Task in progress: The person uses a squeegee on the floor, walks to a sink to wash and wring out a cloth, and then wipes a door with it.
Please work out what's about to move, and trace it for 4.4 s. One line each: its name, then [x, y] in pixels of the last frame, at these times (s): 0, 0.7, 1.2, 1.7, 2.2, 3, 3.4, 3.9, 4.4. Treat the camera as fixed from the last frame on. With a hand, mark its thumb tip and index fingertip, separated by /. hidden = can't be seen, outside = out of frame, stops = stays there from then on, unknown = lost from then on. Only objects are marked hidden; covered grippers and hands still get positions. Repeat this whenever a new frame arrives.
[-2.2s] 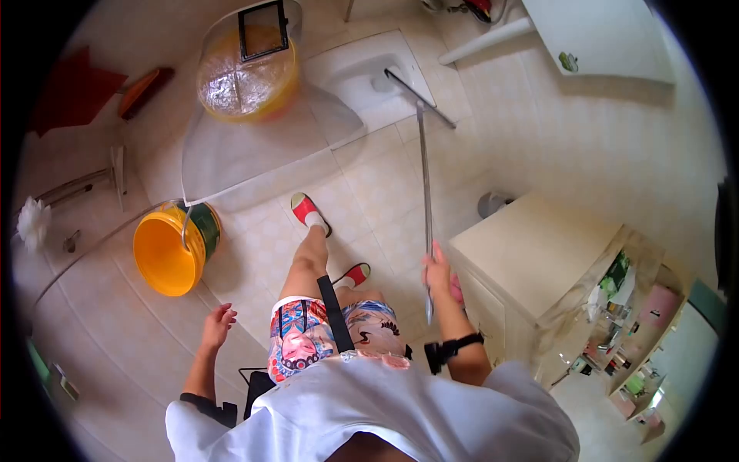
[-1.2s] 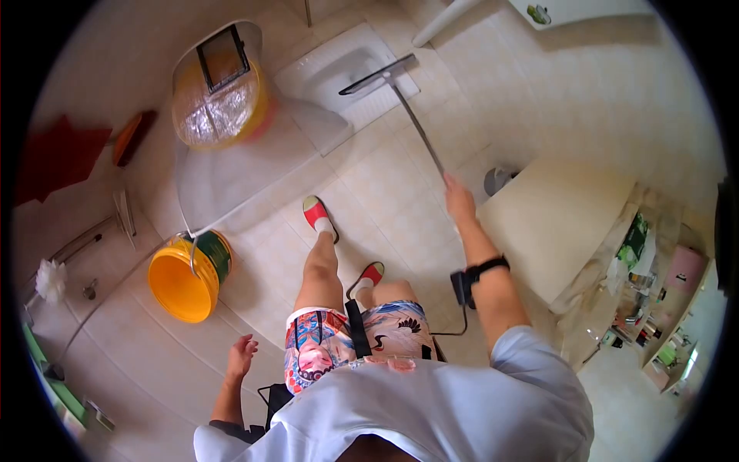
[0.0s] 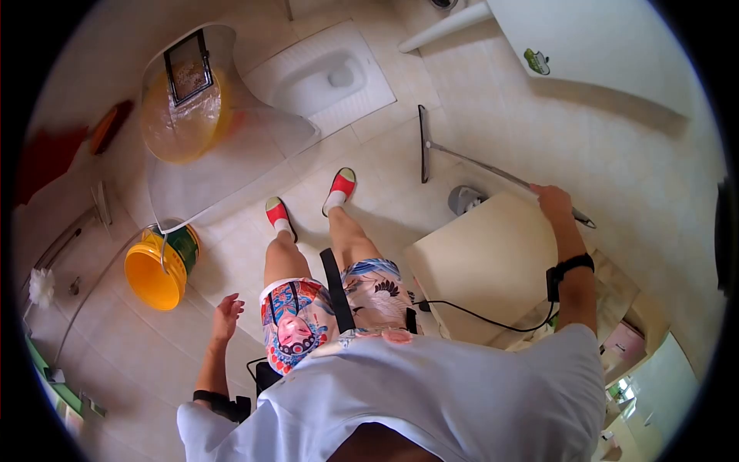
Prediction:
long-handled floor squeegee: [479, 165] [424, 170] [527, 159] stops
yellow bucket with green label: [162, 267] [162, 267] [162, 267] [176, 249] [190, 212] [193, 201] stops
clear plastic cover with white trim and black frame: [214, 136] [214, 136] [214, 136] [221, 141] [191, 176] [212, 158] stops
left hand: [238, 303]/[237, 295] [230, 337]/[229, 333] [201, 304]/[207, 308] [206, 269]/[203, 266] [215, 237]/[217, 234] [171, 226]/[175, 223] [159, 207]/[162, 208] [167, 235]/[176, 233] [219, 238]/[223, 238]
right hand: [547, 196]/[537, 184] [391, 191]/[381, 178] [239, 216]/[248, 210] [241, 180]/[238, 181] [196, 227]/[192, 227] [264, 198]/[271, 197] [264, 204]/[273, 200] [279, 204]/[285, 196] [304, 208]/[306, 203]

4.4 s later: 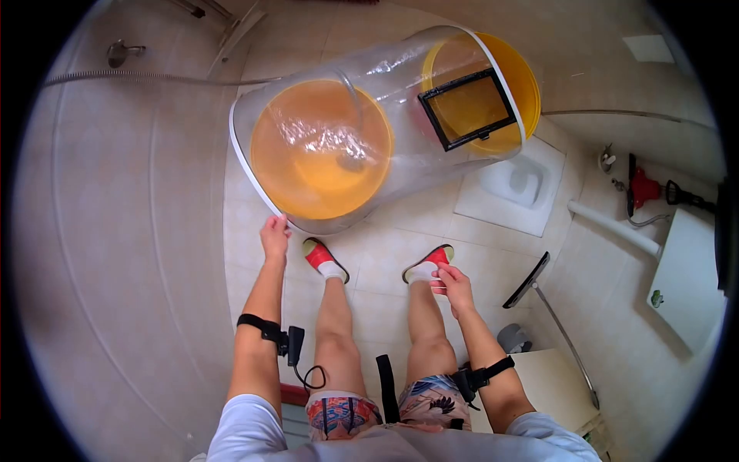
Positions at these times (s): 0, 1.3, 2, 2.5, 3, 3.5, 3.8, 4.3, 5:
long-handled floor squeegee: [561, 327] [561, 327] [561, 327] [561, 327] [561, 327] [556, 325] [559, 330] [519, 290] [353, 271]
clear plastic cover with white trim and black frame: [375, 127] [386, 158] stops
left hand: [283, 216]/[287, 220] [240, 230]/[227, 214] unknown
right hand: [442, 271]/[439, 265] [545, 327]/[547, 318] unknown

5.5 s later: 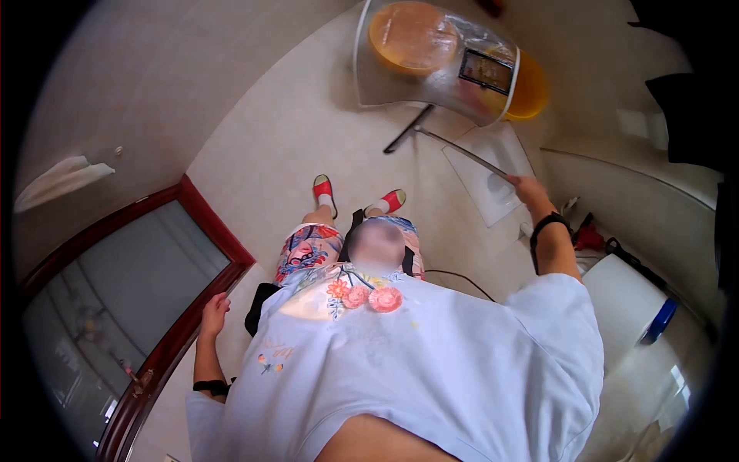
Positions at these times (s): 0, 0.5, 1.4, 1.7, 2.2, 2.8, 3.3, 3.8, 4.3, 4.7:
long-handled floor squeegee: [455, 147] [479, 176] [246, 125] [301, 138] [473, 159] [416, 172] [200, 178] [228, 167] [443, 162] [494, 189]
left hand: [226, 304]/[224, 297] [226, 285]/[226, 279] [238, 354]/[239, 350] [223, 339]/[224, 335] [221, 322]/[220, 316] [234, 314]/[234, 308] [235, 340]/[235, 337] [239, 349]/[241, 346] [218, 314]/[218, 309] [216, 294]/[216, 287]
right hand: [521, 185]/[519, 181] [527, 219]/[524, 216] [255, 157]/[258, 151] [348, 164]/[335, 153] [536, 186]/[527, 177] [488, 199]/[481, 193] [208, 173]/[207, 173] [248, 173]/[242, 170] [503, 213]/[492, 197] [535, 237]/[530, 226]

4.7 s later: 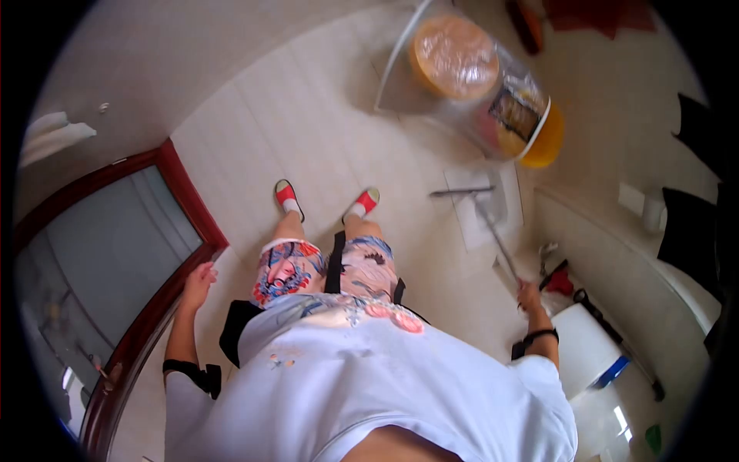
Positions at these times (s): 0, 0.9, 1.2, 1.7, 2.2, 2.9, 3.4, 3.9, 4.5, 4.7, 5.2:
long-handled floor squeegee: [494, 233] [328, 45] [369, 35] [341, 91] [356, 34] [378, 33] [341, 78] [283, 71] [327, 74] [345, 59] [320, 96]
left hand: [212, 273]/[213, 265] [157, 275]/[160, 272] [149, 286]/[152, 283] [149, 249]/[153, 245] [149, 252]/[153, 248] [155, 251]/[159, 247] [147, 232]/[152, 228] [154, 250]/[158, 245] [153, 247]/[156, 242] [150, 245]/[153, 239] [152, 233]/[156, 228]
right hand: [521, 287]/[519, 276] [371, 99]/[369, 93] [385, 76]/[388, 78] [338, 158]/[346, 146] [372, 89]/[377, 81] [387, 93]/[393, 90] [336, 138]/[346, 125] [331, 119]/[330, 106] [361, 140]/[365, 128] [355, 117]/[363, 109] [339, 175]/[346, 159]

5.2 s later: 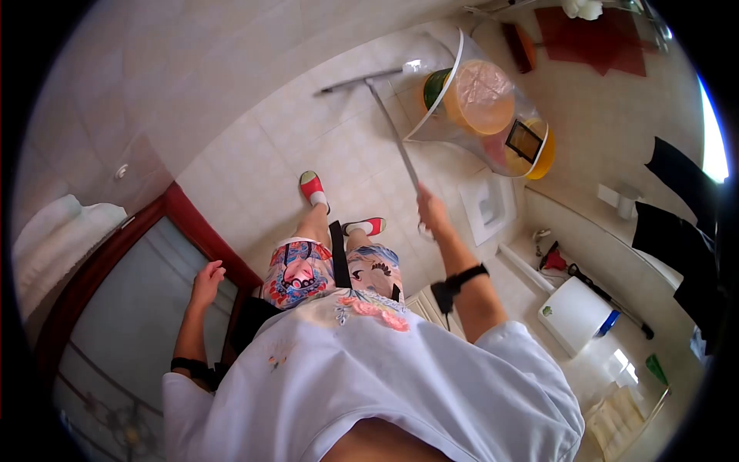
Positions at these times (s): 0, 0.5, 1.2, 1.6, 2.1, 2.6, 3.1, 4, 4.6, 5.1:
long-handled floor squeegee: [391, 125] [394, 162] [411, 84] [403, 157] [365, 161] [434, 183] [521, 248] [484, 314] [355, 333] [415, 305]
left hand: [221, 270]/[220, 263] [223, 295]/[220, 288] [229, 314]/[225, 306] [218, 289]/[214, 280] [219, 278]/[217, 269] [264, 329]/[256, 321] [327, 337]/[318, 328] [353, 332]/[347, 315] [381, 325]/[384, 309] [371, 308]/[372, 290]
right hand: [419, 196]/[418, 181] [423, 226]/[422, 212] [428, 133]/[425, 124] [410, 218]/[410, 205] [419, 214]/[410, 201] [472, 231]/[468, 219] [538, 279]/[536, 272] [445, 341]/[441, 341] [314, 373]/[318, 367] [377, 342]/[380, 334]

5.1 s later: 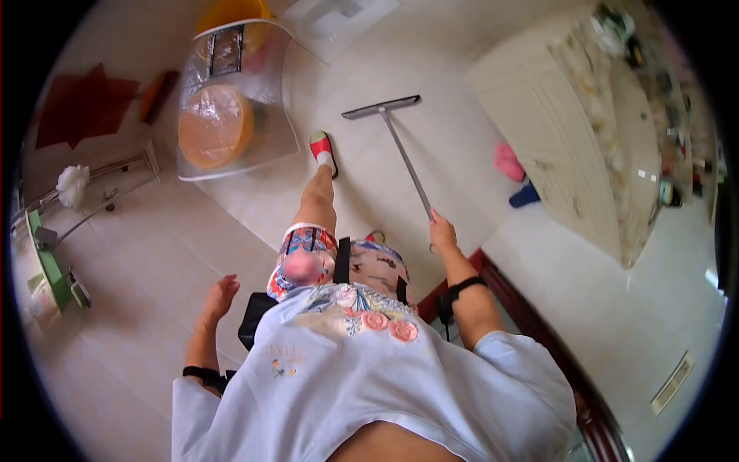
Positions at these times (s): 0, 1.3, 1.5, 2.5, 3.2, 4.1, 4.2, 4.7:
long-handled floor squeegee: [403, 154] [482, 276] [484, 193] outside outside outside outside outside
left hand: [236, 286]/[234, 278] [282, 278]/[279, 266] [271, 278]/[268, 268] [215, 154]/[216, 158] [376, 176]/[374, 190] [246, 186]/[246, 194] [240, 192]/[242, 201] [252, 180]/[254, 187]
right hand: [431, 223]/[432, 211] [486, 341]/[488, 334] [507, 263]/[507, 250] [435, 14]/[431, 12] outside outside outside outside

